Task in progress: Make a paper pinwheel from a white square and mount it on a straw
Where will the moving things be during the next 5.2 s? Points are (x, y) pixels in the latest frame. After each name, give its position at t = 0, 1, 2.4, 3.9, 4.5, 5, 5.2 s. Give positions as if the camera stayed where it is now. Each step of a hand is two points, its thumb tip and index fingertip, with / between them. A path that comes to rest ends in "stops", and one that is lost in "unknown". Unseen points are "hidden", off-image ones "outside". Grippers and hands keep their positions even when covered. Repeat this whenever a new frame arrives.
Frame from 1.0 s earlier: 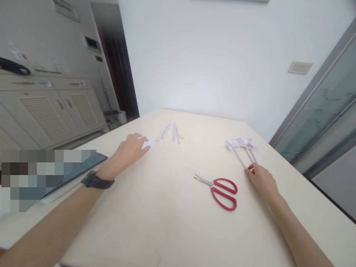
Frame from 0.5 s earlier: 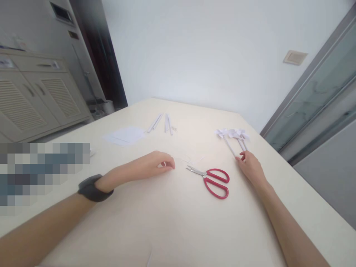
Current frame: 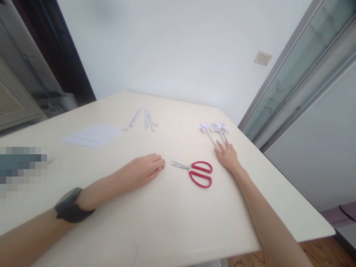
white paper square: (93, 134) (93, 134) (93, 134) (93, 134) (101, 129) (103, 133) (102, 133)
white paper straw: (135, 119) (135, 119) (135, 119) (132, 121) (130, 132) stops
thin white paper scrap: (136, 257) (139, 265) (162, 171) stops
left hand: (160, 168)/(161, 173) (150, 247)/(142, 246) (131, 148)/(132, 138) (127, 136)/(126, 130) (103, 133)/(101, 127) (102, 137)/(101, 133) (101, 135)/(99, 131)
right hand: (219, 150)/(220, 145) (205, 144)/(207, 134) (194, 159)/(189, 164) (195, 159)/(190, 166) stops

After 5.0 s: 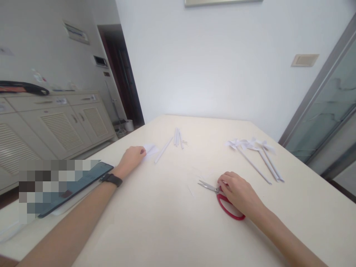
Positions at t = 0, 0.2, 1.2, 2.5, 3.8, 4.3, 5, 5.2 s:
white paper square: (148, 152) (148, 152) (207, 163) (203, 180) (214, 182) (207, 190) (207, 186) (208, 185)
left hand: (147, 153)/(146, 149) (146, 151)/(145, 148) (197, 176)/(195, 182) (204, 194)/(205, 191) (199, 186)/(194, 194) (202, 189)/(204, 196) (206, 196)/(212, 203) (205, 196)/(212, 201)
right hand: (224, 181)/(220, 189) (224, 181)/(220, 191) (225, 169)/(227, 179) (210, 198)/(198, 174) (223, 176)/(211, 174) (218, 199)/(205, 176) (208, 202)/(204, 183) (209, 200)/(205, 188)

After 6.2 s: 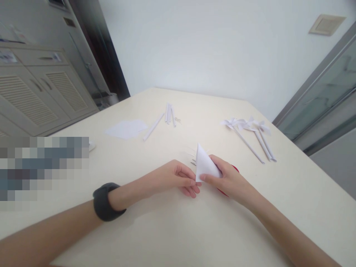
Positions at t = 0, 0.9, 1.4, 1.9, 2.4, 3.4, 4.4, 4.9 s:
white paper square: (205, 165) (205, 164) (210, 174) (209, 173) (206, 165) (200, 153) (202, 164) (201, 163)
left hand: (198, 182)/(201, 188) (198, 180)/(198, 190) (195, 183)/(192, 192) (194, 181)/(190, 189) (193, 175)/(190, 182) (182, 157)/(184, 163) (185, 146)/(192, 150) (190, 154)/(185, 157)
right hand: (203, 176)/(202, 170) (202, 175)/(202, 170) (207, 172)/(211, 178) (211, 166)/(221, 178) (213, 164)/(225, 175) (226, 149)/(223, 167) (209, 160)/(214, 187) (201, 170)/(204, 185)

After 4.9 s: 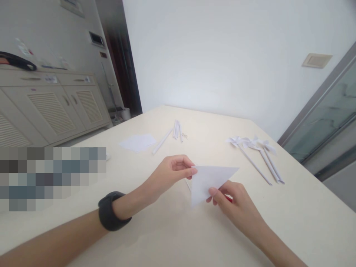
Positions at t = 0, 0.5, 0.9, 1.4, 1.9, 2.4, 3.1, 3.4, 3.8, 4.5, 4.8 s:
white paper square: (207, 181) (209, 188) (197, 209) (198, 210) (202, 208) (198, 203) (197, 193) (195, 183) (193, 165) (207, 172) (201, 176)
left hand: (198, 171)/(193, 174) (201, 191)/(200, 187) (208, 198)/(203, 198) (204, 192)/(203, 196) (201, 183)/(204, 191) (206, 189)/(202, 192) (204, 183)/(200, 187) (199, 174)/(196, 178) (189, 158)/(189, 160) (207, 189)/(212, 177) (205, 191)/(200, 201)
right hand: (207, 188)/(210, 204) (213, 183)/(228, 199) (205, 201)/(221, 213) (206, 203)/(223, 214) (209, 198)/(228, 208) (205, 197)/(208, 205) (212, 189)/(215, 197) (217, 187)/(220, 193) (230, 172)/(230, 186) (218, 185)/(219, 187) (212, 193)/(213, 194)

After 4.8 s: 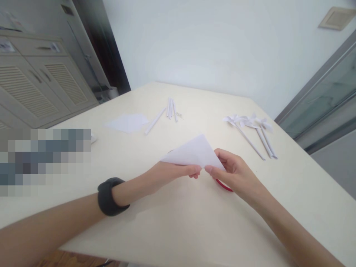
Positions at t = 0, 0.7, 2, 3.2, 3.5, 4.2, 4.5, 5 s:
white paper square: (196, 154) (198, 159) (210, 148) (200, 204) (201, 179) (197, 168) (198, 170) (191, 172)
left hand: (201, 168)/(195, 177) (201, 173)/(198, 179) (197, 156)/(197, 154) (201, 177)/(196, 175) (197, 163)/(189, 163) (199, 168)/(203, 164) (199, 169)/(201, 164) (195, 160)/(195, 162)
right hand: (208, 169)/(209, 171) (205, 175)/(200, 174) (210, 163)/(212, 165) (211, 166)/(207, 163) (208, 161)/(209, 172) (209, 164)/(212, 172) (209, 163)/(212, 171) (205, 174)/(216, 182)

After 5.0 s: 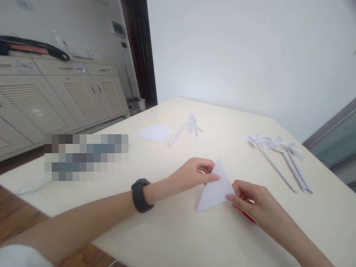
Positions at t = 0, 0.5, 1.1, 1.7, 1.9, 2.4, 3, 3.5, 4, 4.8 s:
white paper square: (216, 190) (213, 199) (214, 197) (215, 196) (213, 197) (213, 206) (218, 207) (232, 183) (244, 173) (225, 167)
left hand: (222, 178)/(221, 181) (224, 186)/(229, 181) (220, 175)/(219, 175) (215, 164)/(217, 171) (218, 171)/(222, 174) (227, 193)/(229, 193) (223, 171)/(222, 178) (226, 185)/(219, 190) (224, 186)/(218, 185) (225, 178)/(230, 169)
right hand: (230, 196)/(243, 207) (228, 205)/(240, 213) (230, 203)/(243, 210) (231, 202)/(245, 209) (230, 203)/(242, 210) (228, 199)/(238, 214) (232, 200)/(246, 214) (246, 181)/(257, 199) (257, 172)/(264, 188) (244, 183)/(232, 169)

